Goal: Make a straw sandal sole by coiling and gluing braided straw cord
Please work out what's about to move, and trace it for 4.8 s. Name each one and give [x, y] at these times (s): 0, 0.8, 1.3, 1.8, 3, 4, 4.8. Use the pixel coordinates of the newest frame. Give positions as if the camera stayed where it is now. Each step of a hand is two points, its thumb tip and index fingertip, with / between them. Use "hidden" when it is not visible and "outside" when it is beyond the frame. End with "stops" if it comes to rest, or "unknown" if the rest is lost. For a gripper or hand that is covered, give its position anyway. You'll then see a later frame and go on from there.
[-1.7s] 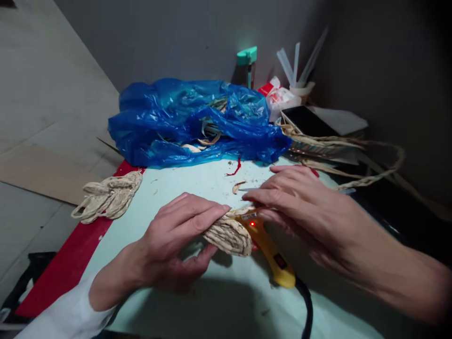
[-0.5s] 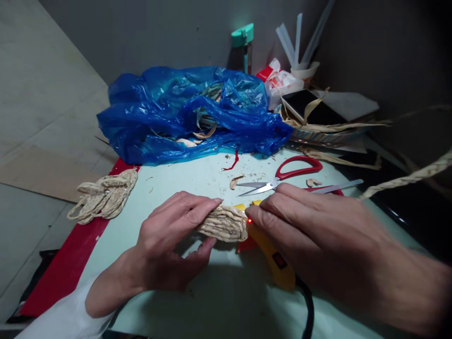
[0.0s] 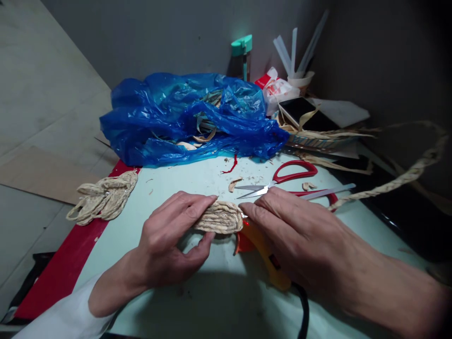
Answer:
coiled braided straw sole with trailing cord: [216, 218] [213, 206] [214, 205] [217, 200] [219, 199] [215, 195] [219, 208]
left hand: [207, 228]/[220, 200] [208, 218]/[214, 192] [211, 215]/[214, 189] [215, 214]/[216, 186] [218, 210]/[213, 187] [221, 202]/[212, 178] [209, 202]/[214, 184]
right hand: [262, 219]/[250, 229] [265, 220]/[246, 221] [262, 217]/[238, 206] [257, 213]/[237, 197] [249, 209]/[232, 190] [233, 195]/[223, 168] [235, 198]/[226, 166]

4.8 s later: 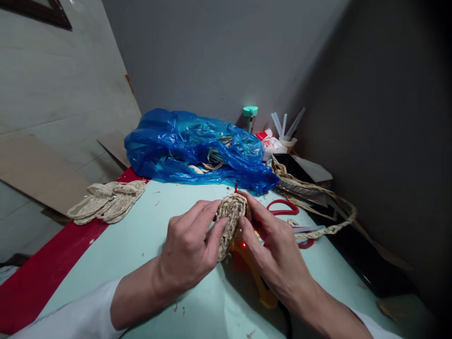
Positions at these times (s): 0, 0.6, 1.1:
coiled braided straw sole with trailing cord: [229, 224] [228, 227] [224, 240]
right hand: [242, 218]/[237, 193] [240, 221]/[233, 200] [234, 228]/[224, 212]

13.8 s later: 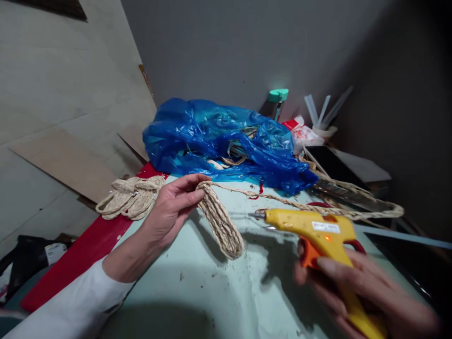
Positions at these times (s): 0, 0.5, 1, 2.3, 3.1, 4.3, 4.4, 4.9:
coiled braided straw sole with trailing cord: [220, 221] [222, 233] [229, 258] [234, 267] [237, 252] [255, 235] [254, 237] [254, 244]
left hand: [209, 190]/[208, 177] [214, 199]/[215, 186] [223, 215]/[226, 202] [240, 223]/[240, 217] [237, 211]/[233, 202] [235, 240]/[252, 209] [235, 238]/[252, 213] [234, 242]/[251, 224]

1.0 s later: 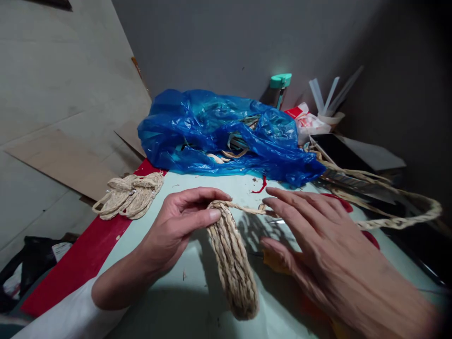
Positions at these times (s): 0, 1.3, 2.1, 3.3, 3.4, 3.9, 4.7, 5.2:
coiled braided straw sole with trailing cord: [232, 259] [238, 267] [241, 251] [260, 232] [259, 234] [260, 241] [263, 238] [261, 236]
left hand: [224, 212]/[227, 197] [243, 220]/[243, 212] [239, 206]/[235, 197] [238, 237]/[256, 204] [238, 235]/[256, 208] [237, 240]/[255, 220] [244, 249]/[256, 209] [241, 240]/[256, 213]

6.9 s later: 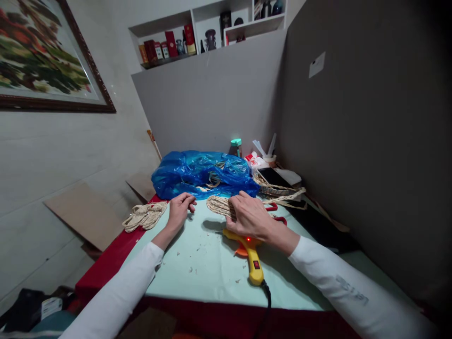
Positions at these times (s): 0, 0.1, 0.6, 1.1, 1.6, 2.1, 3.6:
coiled braided straw sole with trailing cord: [224, 206] [224, 205] [226, 205] [227, 209] [225, 213] [223, 218] [224, 222]
left hand: [197, 195]/[195, 192] [201, 199]/[200, 195] [206, 196]/[200, 209] [204, 200]/[211, 198] [218, 218]/[220, 195] [219, 227]/[221, 204] [221, 226]/[225, 209]
right hand: [227, 215]/[233, 207] [227, 215]/[234, 208] [233, 213]/[232, 204] [233, 215]/[231, 202] [231, 219]/[230, 208] [229, 223]/[230, 218] [228, 229]/[231, 224]

